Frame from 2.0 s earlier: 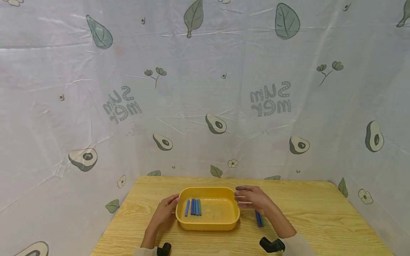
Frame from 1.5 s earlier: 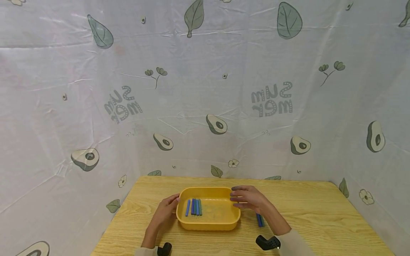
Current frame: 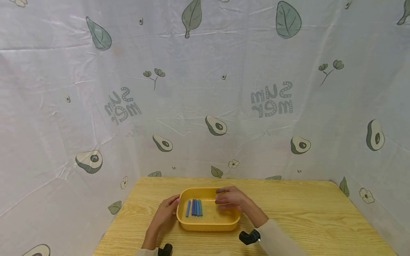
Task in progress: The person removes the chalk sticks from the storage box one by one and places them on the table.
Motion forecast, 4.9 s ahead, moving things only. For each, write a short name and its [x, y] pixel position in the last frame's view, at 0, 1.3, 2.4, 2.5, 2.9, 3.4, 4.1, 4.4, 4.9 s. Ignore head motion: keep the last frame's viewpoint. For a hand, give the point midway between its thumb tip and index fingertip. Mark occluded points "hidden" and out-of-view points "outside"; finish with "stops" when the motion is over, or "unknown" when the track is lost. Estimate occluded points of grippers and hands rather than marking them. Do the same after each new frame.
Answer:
green chalk stick: [201, 208] [201, 208] [201, 208] [201, 208] [201, 208] [201, 208] [203, 206] [204, 203] [207, 199]
right hand: [220, 195] [210, 202] [204, 205] [204, 205] [204, 207] [205, 208] [206, 203] [206, 200] [210, 197]

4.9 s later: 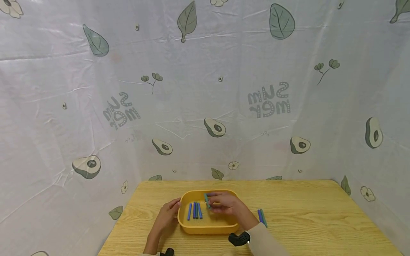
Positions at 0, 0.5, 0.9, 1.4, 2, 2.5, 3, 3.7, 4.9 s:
green chalk stick: [208, 201] [215, 198] [217, 198] [224, 196] [230, 195] [237, 195] [244, 197] [256, 203] [266, 215]
right hand: [211, 199] [219, 196] [220, 195] [227, 194] [234, 192] [241, 192] [247, 194] [261, 201] [272, 212]

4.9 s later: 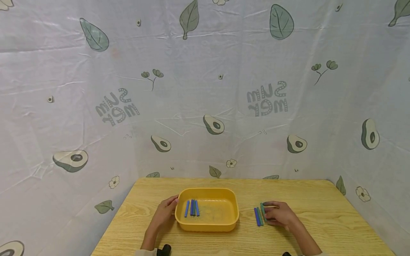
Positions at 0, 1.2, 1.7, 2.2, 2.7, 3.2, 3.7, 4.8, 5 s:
right hand: [268, 209] [267, 212] [267, 205] [264, 203] [258, 200] [249, 198] [240, 196] [224, 197] [222, 198]

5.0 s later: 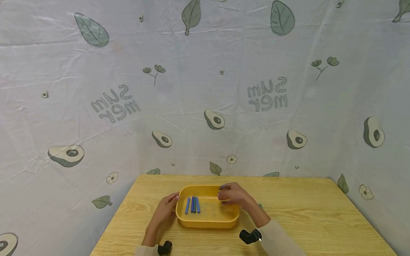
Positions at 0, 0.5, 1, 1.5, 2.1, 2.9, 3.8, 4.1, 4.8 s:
right hand: [223, 193] [219, 193] [217, 194] [214, 195] [210, 196] [207, 199] [201, 202] stops

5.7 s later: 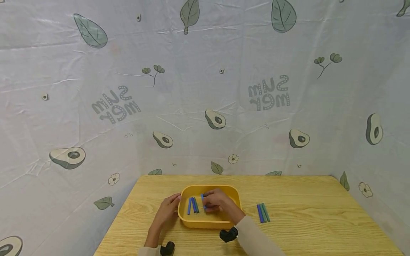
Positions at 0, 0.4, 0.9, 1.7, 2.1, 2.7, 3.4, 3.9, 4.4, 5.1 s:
blue chalk stick: [204, 201] [208, 201] [214, 196] [222, 193] [226, 192] [231, 189] [241, 190] [247, 193] [253, 196] [263, 199]
right hand: [207, 199] [211, 197] [217, 195] [224, 191] [228, 189] [234, 187] [244, 188] [251, 191] [257, 194] [267, 197]

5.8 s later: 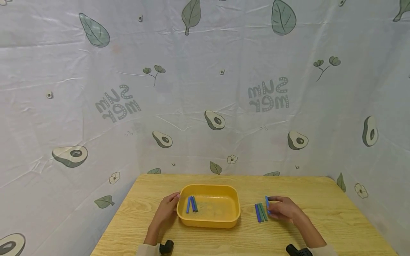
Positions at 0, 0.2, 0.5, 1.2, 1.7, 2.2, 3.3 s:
right hand: [272, 202] [273, 204] [272, 208] [272, 209] [272, 208] [271, 204] [262, 196]

